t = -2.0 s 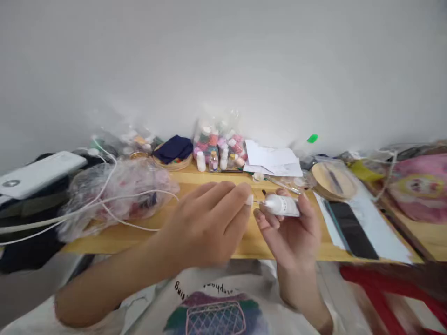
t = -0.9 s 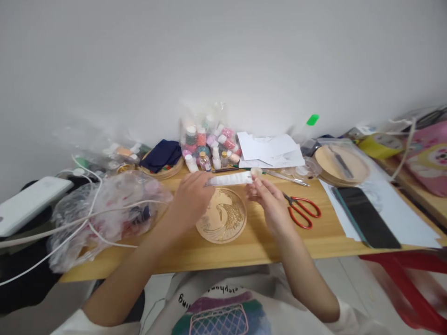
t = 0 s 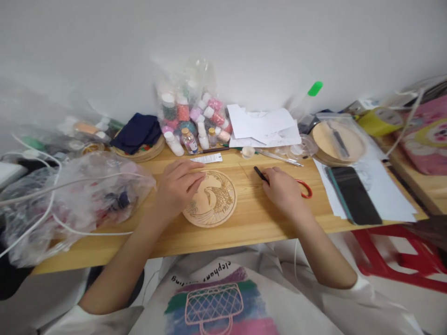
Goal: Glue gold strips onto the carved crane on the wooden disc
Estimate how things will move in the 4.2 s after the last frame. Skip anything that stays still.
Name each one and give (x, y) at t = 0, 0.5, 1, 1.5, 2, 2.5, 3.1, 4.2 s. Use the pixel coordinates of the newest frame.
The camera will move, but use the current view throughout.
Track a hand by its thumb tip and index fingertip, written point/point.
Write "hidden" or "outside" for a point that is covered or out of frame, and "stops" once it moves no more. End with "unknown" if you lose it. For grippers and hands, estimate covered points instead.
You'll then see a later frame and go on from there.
black tweezers: (263, 177) (257, 165) (247, 161) (244, 173) (245, 175) (245, 175) (246, 175) (244, 181)
left hand: (202, 176)/(206, 177) (203, 190)/(211, 189) (220, 176)/(227, 175) (217, 176)/(226, 173) (221, 179)/(228, 175) (222, 180)/(228, 176) (222, 179)/(229, 177) (197, 214)/(191, 193)
right hand: (266, 180)/(261, 179) (266, 169)/(261, 164) (238, 169)/(246, 167) (234, 180)/(230, 175) (235, 181)/(230, 178) (235, 181)/(232, 179) (235, 181)/(232, 180) (237, 187)/(233, 185)

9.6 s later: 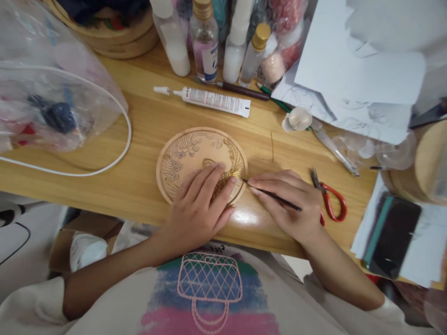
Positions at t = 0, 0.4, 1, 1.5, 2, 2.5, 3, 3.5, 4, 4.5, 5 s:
black tweezers: (274, 195) (274, 195) (275, 195) (274, 194) (274, 194) (274, 195) (272, 194) (272, 194) (279, 192) (297, 176) (298, 176)
right hand: (255, 190)/(248, 188) (256, 190)/(249, 188) (256, 190)/(249, 187) (255, 189)/(248, 187) (255, 190)/(246, 188) (255, 190)/(247, 187) (255, 190)/(246, 188) (256, 190)/(246, 187) (259, 187)/(253, 183) (271, 170)/(271, 169) (271, 171)/(272, 169)

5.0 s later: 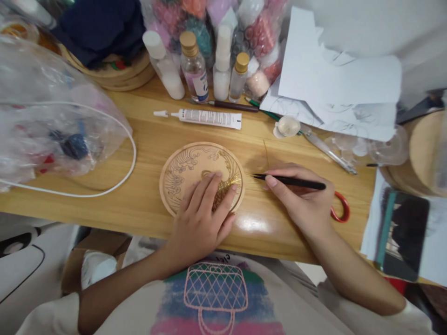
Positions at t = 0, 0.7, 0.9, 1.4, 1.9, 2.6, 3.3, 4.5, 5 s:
black tweezers: (291, 181) (288, 181) (287, 182) (287, 181) (277, 191) (271, 195) stops
right hand: (266, 177)/(266, 175) (263, 180)/(264, 178) (264, 179)/(264, 177) (262, 180)/(263, 178) (255, 191)/(252, 189) (255, 194)/(246, 192) stops

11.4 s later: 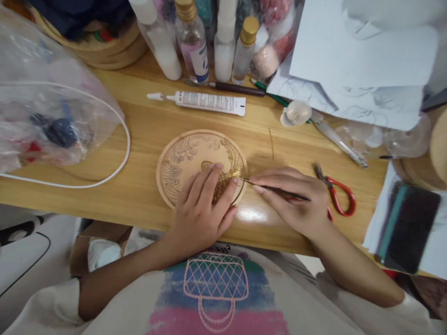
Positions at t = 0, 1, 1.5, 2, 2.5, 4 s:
black tweezers: (277, 190) (288, 182) (287, 181) (289, 179) stops
left hand: (231, 205)/(235, 181) (232, 204)/(238, 178) (231, 204)/(232, 176) (231, 205)/(230, 173) (235, 208)/(236, 178) (233, 205)/(236, 179)
right hand: (259, 187)/(250, 186) (265, 178)/(259, 178) (264, 179)/(258, 177) (264, 178)/(261, 174) (263, 175)/(261, 167) (264, 175)/(263, 169)

